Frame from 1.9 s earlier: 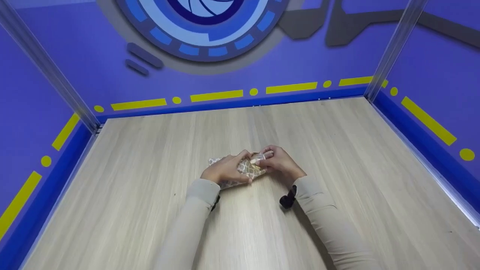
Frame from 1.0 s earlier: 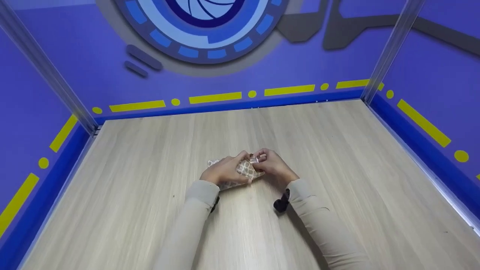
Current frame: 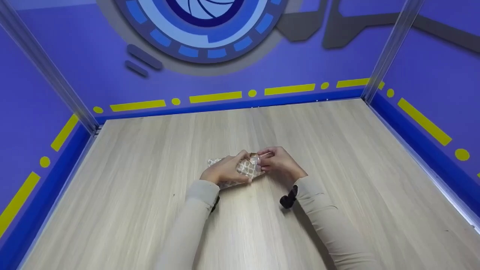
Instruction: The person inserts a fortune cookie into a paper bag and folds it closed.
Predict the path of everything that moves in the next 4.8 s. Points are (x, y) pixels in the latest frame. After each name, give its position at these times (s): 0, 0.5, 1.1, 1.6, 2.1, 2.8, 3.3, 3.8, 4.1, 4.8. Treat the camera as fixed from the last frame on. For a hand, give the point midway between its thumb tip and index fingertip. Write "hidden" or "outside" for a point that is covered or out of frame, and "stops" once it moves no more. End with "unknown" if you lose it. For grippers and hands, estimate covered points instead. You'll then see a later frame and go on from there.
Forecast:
patterned paper bag: (238, 171) (238, 171) (237, 171) (237, 170) (237, 170) (237, 170) (237, 171) (236, 175) (236, 176) (242, 183)
left hand: (253, 173) (254, 172) (253, 172) (253, 171) (253, 171) (254, 171) (252, 164) (246, 158) (243, 158) (241, 163)
right hand: (261, 162) (257, 162) (255, 163) (264, 148) (263, 142) (260, 144) (260, 147) (260, 151) (264, 153) (264, 163)

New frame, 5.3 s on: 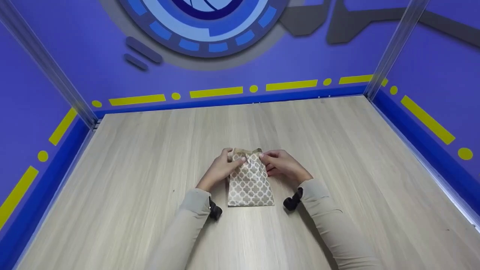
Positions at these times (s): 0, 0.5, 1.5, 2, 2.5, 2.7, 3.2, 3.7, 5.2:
left hand: (241, 156) (246, 156) (247, 153) (246, 154) (246, 155) (246, 154) (248, 155) (247, 155) (245, 164)

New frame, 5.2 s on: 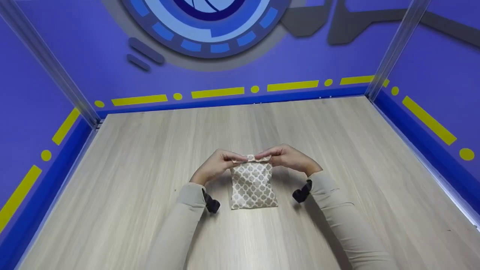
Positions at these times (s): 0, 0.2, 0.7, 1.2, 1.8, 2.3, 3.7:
left hand: (247, 164) (247, 164) (249, 164) (251, 161) (250, 162) (245, 159) (237, 154)
right hand: (265, 162) (264, 163) (263, 162) (260, 160) (256, 162) (261, 158) (269, 151)

